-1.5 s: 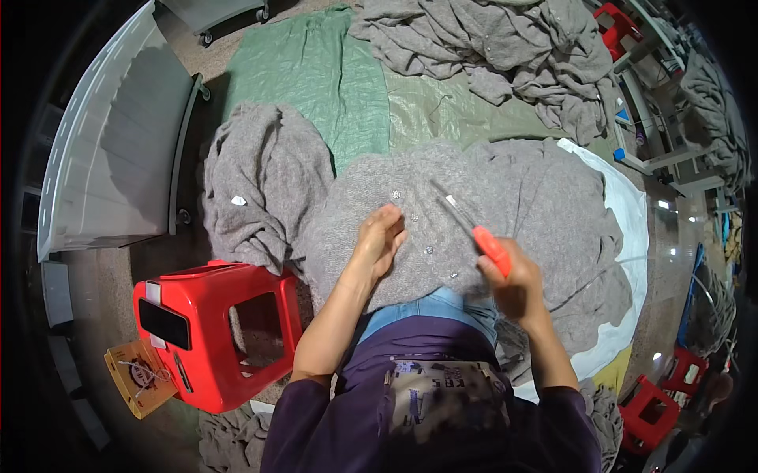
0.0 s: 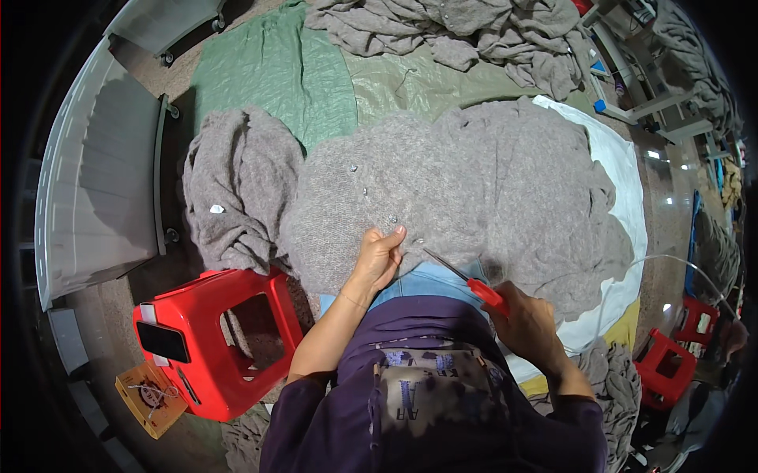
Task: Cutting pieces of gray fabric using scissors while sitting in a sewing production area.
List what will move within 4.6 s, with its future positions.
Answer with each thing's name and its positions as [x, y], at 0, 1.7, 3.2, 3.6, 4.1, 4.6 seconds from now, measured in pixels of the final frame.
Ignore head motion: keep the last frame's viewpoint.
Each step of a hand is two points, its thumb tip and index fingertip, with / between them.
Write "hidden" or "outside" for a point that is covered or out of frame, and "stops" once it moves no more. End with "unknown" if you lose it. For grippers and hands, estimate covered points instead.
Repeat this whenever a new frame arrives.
orange air blow gun with metal nozzle: [483, 293] [497, 180] [613, 200] [709, 195] [602, 264] [452, 235]
gray knit sweater: [385, 201] [139, 97] [232, 191] stops
gray knit sweater: [557, 201] [557, 201] [544, 170] [556, 122] [401, 201] [390, 204]
right hand: [487, 308]/[499, 296] [482, 189]/[486, 177] [594, 232]/[607, 192] [672, 200]/[686, 170] [587, 290]/[596, 264] [453, 247]/[448, 224]

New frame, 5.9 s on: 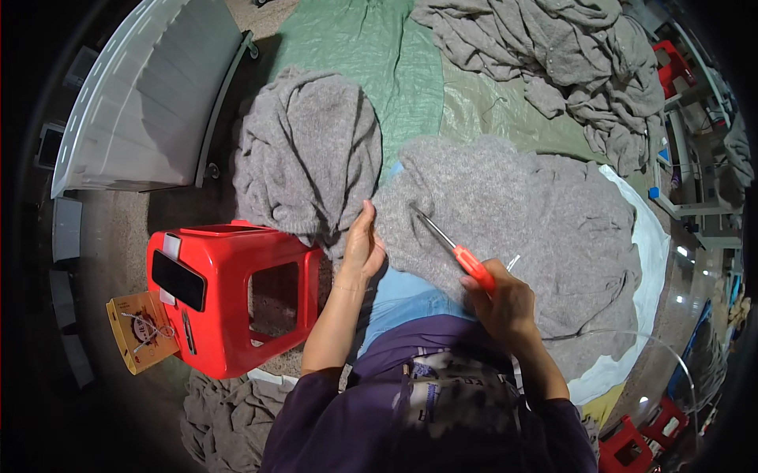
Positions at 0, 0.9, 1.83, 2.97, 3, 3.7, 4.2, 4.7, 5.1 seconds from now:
orange air blow gun with metal nozzle: [473, 267] [456, 301] [454, 150] [537, 294] [532, 293] [553, 309] [542, 301] [637, 127] [541, 258]
gray knit sweater: [462, 213] [473, 218] [469, 223] [504, 226] [502, 226] [445, 216] [460, 226] [491, 157] [465, 199]
left hand: [378, 206]/[390, 198] [388, 268]/[389, 231] [416, 196]/[423, 186] [458, 237]/[464, 233] [455, 236]/[461, 232] [199, 130]/[207, 122] [415, 285]/[428, 264] [318, 71]/[314, 74] [427, 223]/[425, 214]
right hand: [466, 280]/[484, 280] [469, 310]/[481, 300] [440, 181]/[459, 148] [543, 313]/[550, 297] [540, 314]/[547, 299] [533, 323]/[557, 297] [534, 320]/[538, 297] [607, 158]/[627, 123] [501, 270]/[541, 240]

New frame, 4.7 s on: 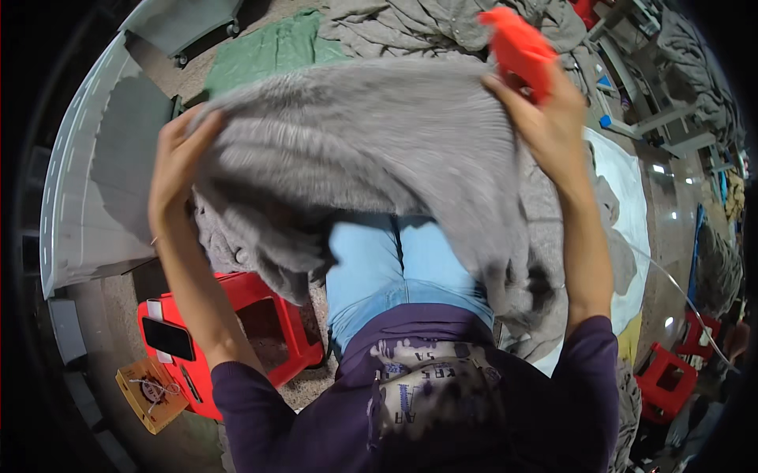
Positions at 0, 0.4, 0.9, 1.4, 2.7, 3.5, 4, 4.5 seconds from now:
orange air blow gun with metal nozzle: [519, 50] [483, 220] [518, 236] [616, 128] [389, 277] [411, 298] [408, 312] [476, 227]
gray knit sweater: [373, 142] [393, 188] [403, 189] [389, 222] [378, 216] [381, 218] [380, 220] [374, 215]
left hand: [212, 127]/[214, 129] [364, 224]/[362, 217] [387, 196]/[381, 192] [237, 173]/[225, 176] [298, 217]/[304, 221] [316, 251]/[319, 247] [333, 260]/[337, 270] [440, 315]/[417, 312]
right hand: [498, 94]/[507, 51] [447, 245]/[476, 202] [505, 250]/[508, 233] [586, 154]/[591, 136] [393, 290]/[411, 281] [420, 311]/[434, 298] [417, 323]/[431, 308] [462, 237]/[469, 229]

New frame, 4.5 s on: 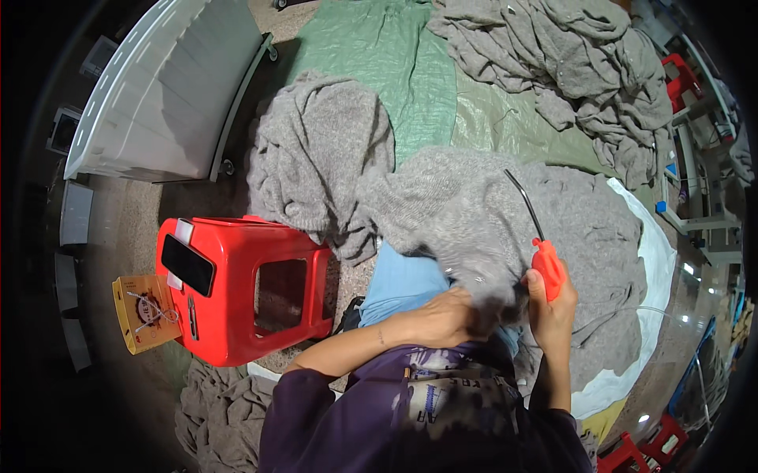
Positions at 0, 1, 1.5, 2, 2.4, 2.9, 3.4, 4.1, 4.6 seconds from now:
orange air blow gun with metal nozzle: [546, 266] [587, 222] [574, 219] [563, 297] [579, 269] [582, 305] [601, 294] hidden [653, 403]
gray knit sweater: [456, 219] [354, 30] [295, 147] [323, 144] stops
gray knit sweater: [589, 260] [589, 260] [589, 260] [589, 260] [589, 260] [578, 264] [561, 269] [575, 329] [536, 318]
right hand: [532, 270]/[538, 266] [566, 220]/[575, 200] [572, 230]/[585, 213] [546, 309]/[578, 300] [574, 289]/[588, 272] [570, 319]/[586, 305] [585, 302]/[602, 303] unknown

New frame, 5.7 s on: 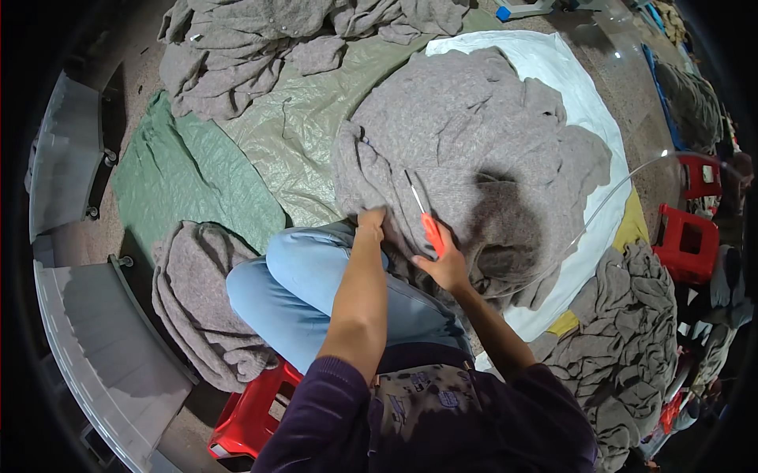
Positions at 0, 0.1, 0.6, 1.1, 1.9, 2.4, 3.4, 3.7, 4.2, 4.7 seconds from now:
orange air blow gun with metal nozzle: [432, 233] [426, 222] [643, 109] [522, 257] [339, 323] [289, 335] [358, 340] [393, 243] [429, 235] [384, 208]
gray knit sweater: [432, 225] [437, 223] [262, 162] [346, 214] [337, 236] [326, 238] [347, 238] [344, 249] [290, 270] [320, 228]
left hand: [386, 204]/[389, 209] [385, 183]/[391, 182] unknown
right hand: [424, 256]/[440, 222] [416, 247]/[438, 211] [596, 169]/[627, 105] [521, 273]/[522, 250] [352, 332]/[332, 318] [299, 344]/[303, 329] [373, 341]/[376, 324] [388, 262]/[380, 228] [430, 251]/[425, 215] [397, 222]/[382, 188]

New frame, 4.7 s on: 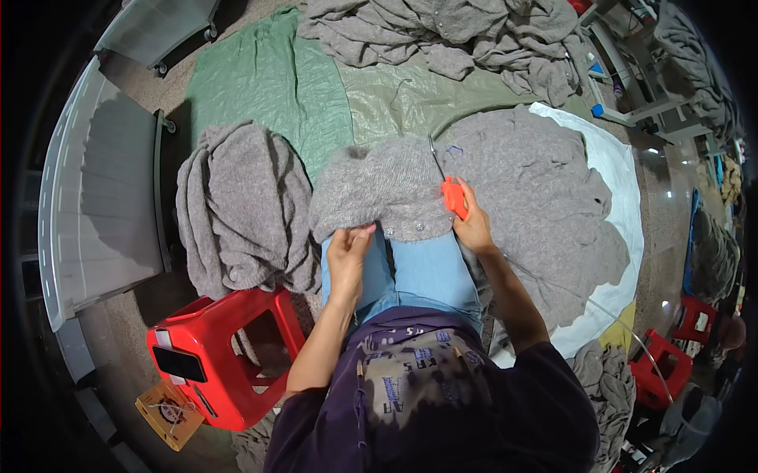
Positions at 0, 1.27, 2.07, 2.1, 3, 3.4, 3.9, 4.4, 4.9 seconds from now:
orange air blow gun with metal nozzle: [454, 197] [386, 270] [421, 293] [422, 292] [476, 233] [498, 212] [492, 186] [509, 208] [509, 218]
gray knit sweater: [385, 189] [361, 207] [370, 214] [370, 213] [374, 213] [293, 115] [185, 213] [259, 192] [259, 192]
left hand: [369, 232]/[364, 225] [298, 226]/[293, 215] [325, 231]/[324, 242] [327, 231]/[326, 243] [330, 233]/[325, 220] [80, 71]/[83, 62] [118, 316]/[114, 312] [316, 253]/[311, 240] [372, 220]/[376, 214]
right hand: [458, 214]/[461, 180] [393, 286]/[404, 271] [428, 301]/[439, 294] [429, 301]/[439, 294] [461, 243]/[469, 240] [475, 215]/[477, 209] [483, 194]/[488, 184] [495, 220]/[524, 205] [506, 239]/[515, 219]

